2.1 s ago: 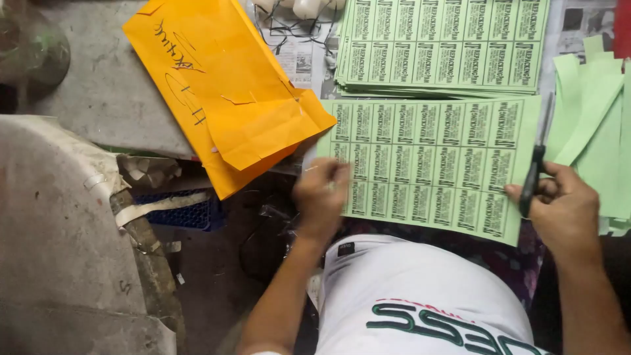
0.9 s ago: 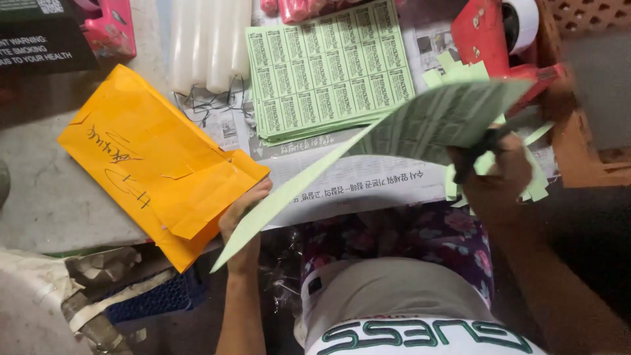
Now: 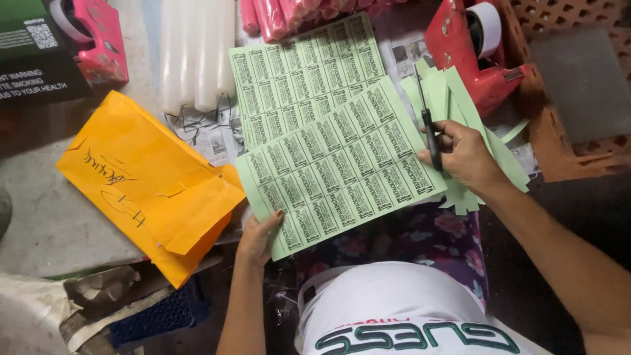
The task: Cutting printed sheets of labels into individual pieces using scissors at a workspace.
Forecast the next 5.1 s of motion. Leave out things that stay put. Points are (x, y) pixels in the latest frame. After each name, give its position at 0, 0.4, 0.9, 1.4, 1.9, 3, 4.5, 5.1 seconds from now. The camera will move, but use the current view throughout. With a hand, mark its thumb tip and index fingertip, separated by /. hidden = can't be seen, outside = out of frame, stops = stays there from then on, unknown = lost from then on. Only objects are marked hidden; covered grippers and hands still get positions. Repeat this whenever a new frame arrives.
black-handled scissors: (428, 123) (483, 153) (480, 215) (468, 181) (466, 184) (476, 172) (480, 156) (482, 150)
green printed label sheet: (337, 170) (328, 174) (322, 137) (326, 139) (329, 139) (348, 146) (362, 168) (368, 177)
left hand: (282, 214)/(276, 209) (277, 215)/(254, 209) (272, 192)/(255, 191) (279, 193)/(261, 192) (282, 192)/(272, 194) (292, 197)/(289, 194) (300, 208)/(297, 192) (303, 213)/(301, 200)
right hand: (416, 156)/(420, 130) (483, 188)/(477, 155) (494, 245)/(471, 221) (476, 208)/(458, 186) (475, 215)/(458, 194) (481, 196)/(470, 199) (494, 177)/(493, 192) (498, 171)/(488, 185)

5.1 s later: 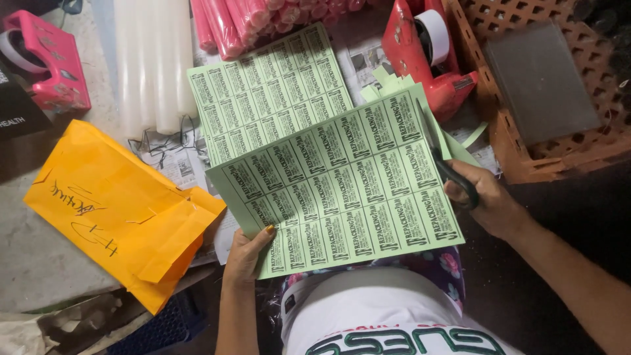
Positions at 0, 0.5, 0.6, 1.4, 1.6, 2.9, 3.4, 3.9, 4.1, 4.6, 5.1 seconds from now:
black-handled scissors: (440, 160) (438, 157) (437, 153) (420, 133) (419, 124) (342, 96) (344, 129) (393, 177) (406, 185) (420, 200) (417, 185)
green printed label sheet: (337, 187) (339, 185) (338, 184) (337, 186) (339, 184) (270, 148) (285, 172) (275, 181) (269, 182) (278, 164) (283, 158)
left hand: (272, 230)/(272, 216) (278, 229)/(279, 226) (277, 230)/(278, 221) (280, 226)/(278, 222) (281, 222)/(280, 218) (201, 245)/(247, 201) (278, 219)/(275, 217) (250, 230)/(240, 239) (245, 232)/(234, 230) (235, 217)/(217, 212) (242, 210)/(210, 227)
right hand: (453, 182)/(450, 193) (448, 183)/(452, 194) (446, 181)/(451, 191) (419, 150)/(420, 163) (419, 137)/(416, 147) (310, 115)/(330, 113) (323, 157)/(341, 139) (412, 204)/(396, 186) (416, 217)/(406, 199) (437, 227)/(414, 208) (433, 211)/(411, 192)

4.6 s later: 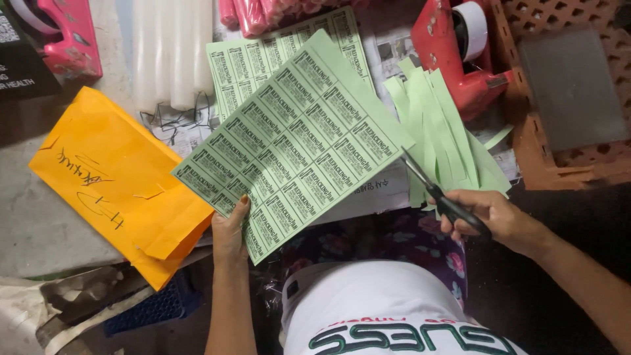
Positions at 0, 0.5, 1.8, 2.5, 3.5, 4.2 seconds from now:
black-handled scissors: (439, 195) (437, 180) (443, 179) (453, 175) (453, 174) (453, 164)
green printed label sheet: (294, 148) (300, 142) (321, 150) (333, 164) (342, 176) (347, 184)
left hand: (248, 198)/(228, 192) (256, 192)/(220, 207) (271, 196)/(245, 185) (279, 204)/(244, 209) (281, 211)/(276, 197) (283, 213)/(281, 207)
right hand: (455, 224)/(430, 204) (453, 207)/(429, 187) (446, 215)/(436, 190) (467, 208)/(444, 212) (469, 200)/(435, 192) (469, 192)/(458, 201)

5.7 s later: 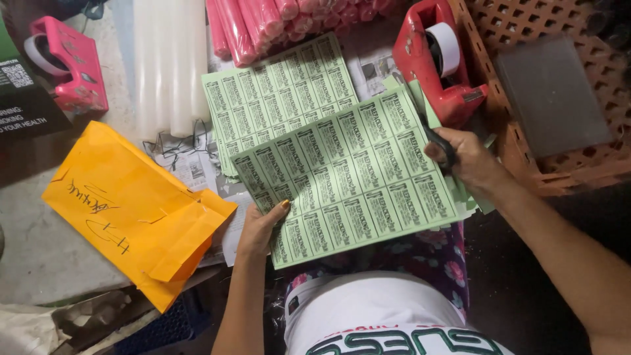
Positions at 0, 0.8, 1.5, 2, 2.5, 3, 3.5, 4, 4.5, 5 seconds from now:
black-handled scissors: (429, 131) (445, 152) (390, 218) (349, 220) (363, 216) (357, 217) (356, 217) (354, 220) (340, 198) (379, 178)
green printed label sheet: (343, 180) (282, 106) (267, 109) stops
green printed label sheet: hidden hidden hidden hidden (194, 207) (197, 207) (197, 207) (190, 207) (239, 235) (305, 215)
yellow-orange envelope with handwriting: (135, 213) (135, 213) (135, 213) (127, 211) (128, 211) (127, 210) (126, 211) (120, 213) (126, 214) (126, 214)
left hand: (289, 205)/(287, 202) (241, 121)/(219, 127) (259, 178)/(243, 163) (206, 245)/(205, 240) (181, 204)/(184, 194) (199, 215)/(185, 214) (191, 211)/(189, 212) (185, 211)/(180, 220) (288, 184)/(288, 185) (343, 153)/(347, 160)
right hand: (426, 146)/(425, 150) (432, 183)/(431, 163) (387, 250)/(389, 224) (352, 254)/(347, 225) (367, 251)/(362, 222) (361, 253)/(357, 225) (359, 252)/(356, 226) (357, 255)/(353, 227) (332, 228)/(341, 199) (382, 203)/(383, 177)

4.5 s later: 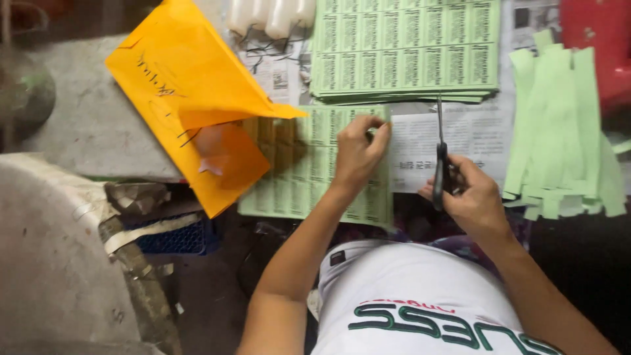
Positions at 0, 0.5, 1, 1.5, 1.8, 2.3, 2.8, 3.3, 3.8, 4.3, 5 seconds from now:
black-handled scissors: (441, 158) (487, 149) (513, 141) (509, 141) (499, 145) (566, 129) (577, 218) (572, 185) (564, 180) (555, 183) (563, 180)
green printed label sheet: (315, 166) (385, 167) (405, 164) (404, 171) (403, 177) (392, 157) (390, 105) (401, 97) (401, 97) (406, 105) (415, 125)
left hand: (389, 126)/(386, 127) (463, 108)/(461, 119) (299, 197)/(300, 199) (328, 197)/(328, 189) (331, 204)/(327, 199) (323, 193)/(321, 178) (321, 154)/(314, 148) (333, 142)/(312, 138) (334, 141)/(315, 138) (337, 146)/(334, 141) (343, 154)/(341, 149)
right hand: (422, 187)/(438, 160) (478, 177)/(492, 150) (490, 176)/(515, 147) (489, 178)/(505, 151) (488, 179)/(499, 153) (538, 172)/(551, 144) (589, 254)/(566, 228) (589, 221)/(548, 189) (579, 215)/(543, 187) (553, 220)/(545, 198) (558, 209)/(544, 192)

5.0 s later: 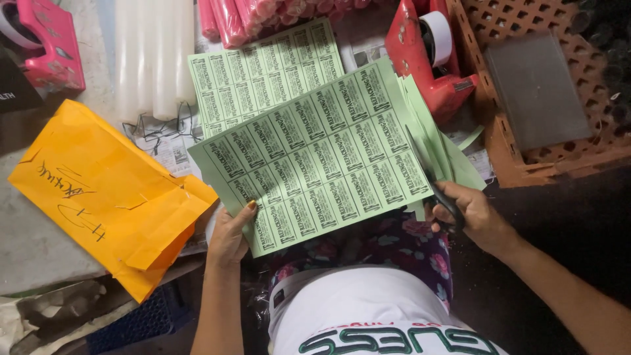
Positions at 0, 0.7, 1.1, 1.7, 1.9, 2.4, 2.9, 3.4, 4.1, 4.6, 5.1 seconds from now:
black-handled scissors: (431, 179) (437, 170) (437, 170) (434, 155) (433, 150) (426, 138) (432, 124) (312, 126) (337, 130) (365, 142) (402, 191)
green printed label sheet: (312, 160) (327, 171) (326, 170) (331, 176) (334, 181) (336, 180) (327, 179) (311, 199) (274, 163) (277, 183) (267, 191)
left hand: (253, 202)/(251, 197) (264, 206)/(265, 200) (268, 205)/(268, 199) (271, 211)/(272, 207) (272, 214)/(273, 210) (273, 214)/(274, 211) (266, 209)/(268, 206) (233, 212)/(235, 215) (247, 239)/(269, 216) (245, 243)/(241, 246) (237, 238)/(236, 234)
right hand: (432, 206)/(423, 192) (438, 196)/(434, 199) (436, 196)/(437, 202) (437, 176)/(437, 183) (433, 168)/(434, 177) (429, 158)/(431, 168) (427, 146)/(435, 134) (323, 165)/(305, 133) (310, 141)/(325, 140) (345, 170)/(362, 151) (413, 221)/(404, 202)

